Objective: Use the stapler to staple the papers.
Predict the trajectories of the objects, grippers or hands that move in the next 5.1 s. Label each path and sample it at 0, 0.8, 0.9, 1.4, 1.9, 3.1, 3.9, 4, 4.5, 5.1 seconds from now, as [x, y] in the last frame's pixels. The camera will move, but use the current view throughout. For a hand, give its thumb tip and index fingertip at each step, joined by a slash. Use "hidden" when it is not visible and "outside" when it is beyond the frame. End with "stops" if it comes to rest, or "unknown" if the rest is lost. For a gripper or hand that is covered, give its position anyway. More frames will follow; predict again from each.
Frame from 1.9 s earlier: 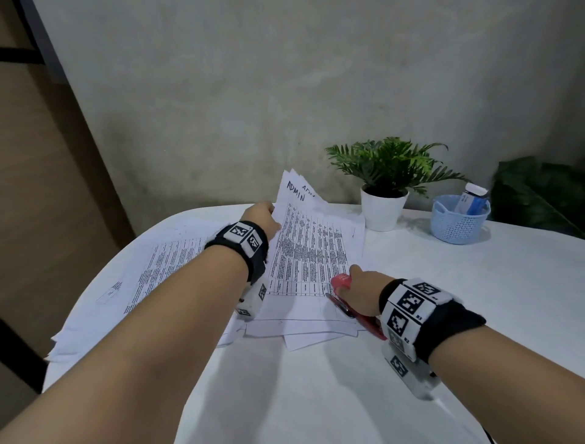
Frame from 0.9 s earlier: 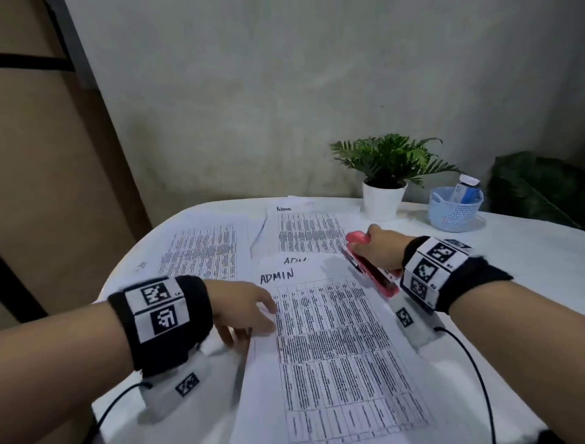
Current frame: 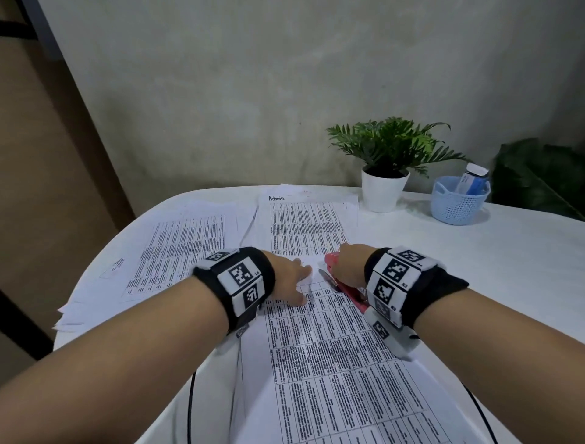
red stapler: [344, 282] [329, 267] [330, 265] [326, 262] [320, 259] [318, 285] [297, 275] [294, 277] [286, 268] [288, 275]
left hand: [307, 299]/[309, 264] [309, 301]/[310, 274] [309, 300]/[311, 272] [308, 301]/[310, 277] [307, 299]/[308, 275] [271, 296]/[285, 275] [266, 298]/[279, 277] [267, 299]/[278, 279] [267, 301]/[279, 283] [264, 305]/[271, 300]
right hand: [327, 263]/[335, 262] [322, 262]/[328, 258] [324, 261]/[330, 255] [325, 261]/[328, 251] [317, 272]/[329, 265] [303, 265]/[311, 270] [297, 273]/[300, 258] [290, 272]/[294, 262] [291, 272]/[292, 256] [288, 279]/[295, 272]

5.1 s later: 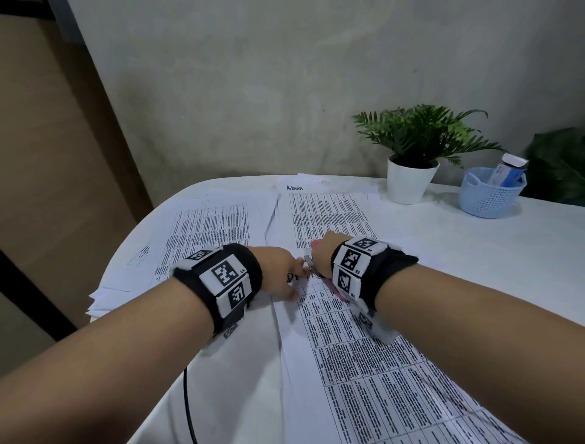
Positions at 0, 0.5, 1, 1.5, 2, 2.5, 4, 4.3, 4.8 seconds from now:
red stapler: [317, 265] [369, 278] [382, 281] [386, 279] [395, 273] [387, 276] [411, 225] [408, 214] [392, 233]
paper set marked "ADMIN" in capitals: [371, 361] [374, 357] [384, 352] [396, 370] [211, 224] [210, 239] stops
paper set marked "Admin": [330, 217] [330, 217] [330, 217] [330, 217] [330, 217] [330, 217] [337, 230] [354, 313] [361, 336]
left hand: [297, 295]/[302, 291] [302, 280]/[309, 262] [330, 218]/[301, 253] [314, 325]/[321, 297] [160, 190]/[152, 187] [302, 224]/[283, 233] [285, 232]/[287, 211] [283, 321]/[285, 296] [305, 339]/[277, 334]
right hand: [318, 270]/[323, 262] [352, 256]/[355, 254] [370, 262]/[379, 252] [374, 264]/[383, 250] [385, 248]/[390, 248] [375, 254]/[381, 251] [392, 197]/[407, 197] [394, 194]/[408, 189] [378, 210]/[385, 213]

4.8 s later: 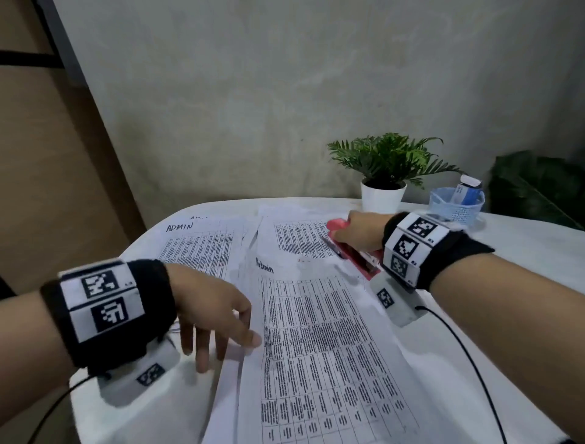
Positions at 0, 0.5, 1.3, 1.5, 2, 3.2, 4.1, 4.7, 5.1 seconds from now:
red stapler: [351, 249] [326, 286] [317, 280] [313, 269] [311, 267] [334, 290] [319, 294] [311, 279] [305, 280]
paper set marked "Admin": [320, 343] [314, 346] [318, 341] [317, 342] [317, 339] [329, 355] [328, 359] [326, 357] [324, 356]
left hand: [264, 345]/[241, 342] [295, 317]/[297, 278] [300, 321]/[299, 278] [300, 320]/[300, 276] [300, 319]/[301, 276] [289, 310]/[297, 280] [289, 317]/[297, 282] [289, 317]/[293, 287] [290, 317]/[294, 289]
right hand: [336, 228]/[346, 231] [323, 281]/[330, 276] [309, 272]/[313, 266] [309, 267]/[313, 263] [306, 266]/[309, 260] [324, 267]/[326, 269] [310, 283]/[311, 273] [308, 277]/[310, 267] [298, 270]/[305, 265]

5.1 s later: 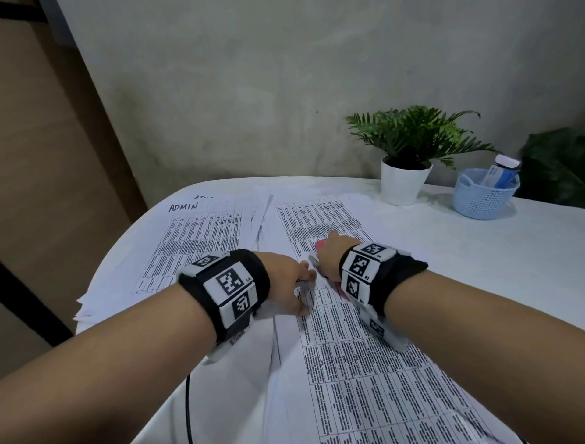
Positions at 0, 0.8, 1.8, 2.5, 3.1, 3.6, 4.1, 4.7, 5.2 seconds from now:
red stapler: [324, 267] [392, 286] [388, 270] [378, 279] [371, 276] [385, 261] [404, 251] [373, 271] [362, 271]
paper set marked "Admin": [358, 359] [393, 353] [194, 226] [207, 232] stops
unlabeled printed paper set: [320, 224] [320, 224] [320, 224] [320, 224] [335, 231] [326, 188] [365, 346] stops
left hand: [311, 308]/[313, 278] [329, 241]/[297, 268] [141, 202]/[137, 192] [286, 237]/[266, 244] [296, 218]/[283, 217] [279, 174]/[278, 163] [281, 315]/[264, 257] [340, 275]/[336, 245] [344, 303]/[332, 277]
right hand: [318, 257]/[323, 250] [375, 262]/[385, 255] [378, 239]/[382, 241] [366, 257]/[374, 253] [364, 259]/[366, 253] [370, 235]/[380, 237] [388, 227]/[401, 226] [366, 256]/[372, 258] [354, 256]/[356, 252]

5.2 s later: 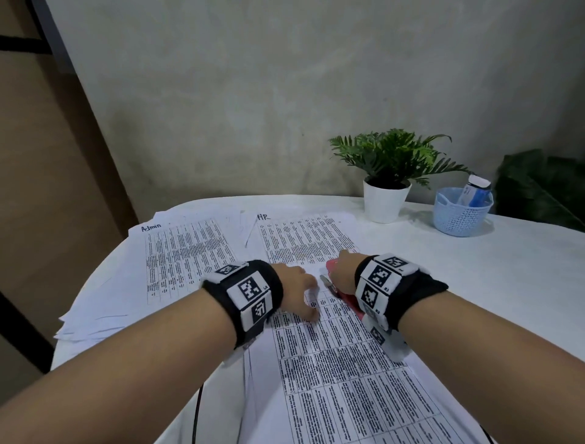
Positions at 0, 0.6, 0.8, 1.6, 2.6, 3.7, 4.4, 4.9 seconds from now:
red stapler: [341, 287] [337, 274] [336, 280] [331, 271] [341, 278] [321, 299] [312, 280] [309, 279]
unlabeled printed paper set: [338, 364] [339, 362] [337, 363] [337, 365] [340, 365] [348, 376] stops
left hand: [321, 319]/[312, 294] [324, 317]/[317, 279] [322, 317]/[318, 281] [323, 318]/[315, 282] [323, 317]/[316, 283] [280, 320]/[294, 296] stops
right hand: [332, 273]/[336, 269] [331, 269]/[335, 261] [326, 272]/[333, 267] [333, 280]/[331, 268] [328, 263]/[334, 257] [312, 290]/[317, 285] [308, 279]/[308, 267] [302, 278]/[308, 267]

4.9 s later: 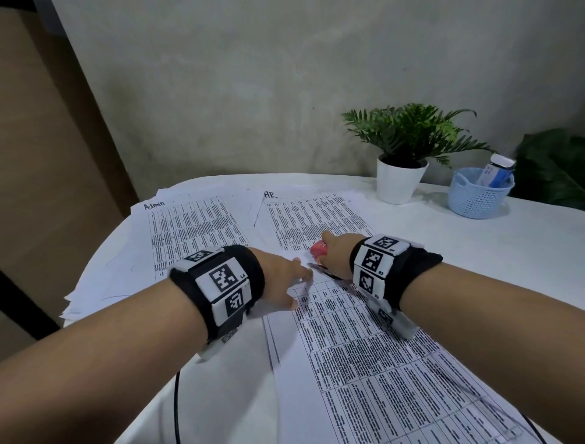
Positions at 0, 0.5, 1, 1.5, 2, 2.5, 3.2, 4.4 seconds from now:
red stapler: [324, 260] [317, 255] [345, 269] [369, 275] [372, 274] [386, 259] [381, 275] [385, 273]
unlabeled printed paper set: [366, 357] [367, 354] [372, 351] [368, 345] [380, 360] [211, 232] [181, 235] [181, 235]
paper set marked "HR": [313, 222] [313, 222] [313, 222] [313, 222] [313, 222] [313, 222] [313, 222] [340, 231]
left hand: [296, 302]/[310, 277] [296, 298]/[309, 275] [297, 301]/[310, 269] [311, 239]/[281, 250] [321, 353]/[321, 296] [160, 210]/[149, 190] [289, 229]/[269, 231] [276, 203]/[262, 186]
right hand: [317, 259]/[322, 247] [321, 273]/[324, 257] [330, 253]/[340, 250] [358, 256]/[363, 252] [360, 263]/[371, 261] [374, 228]/[382, 230] [364, 254]/[378, 254] [373, 255]/[378, 247]

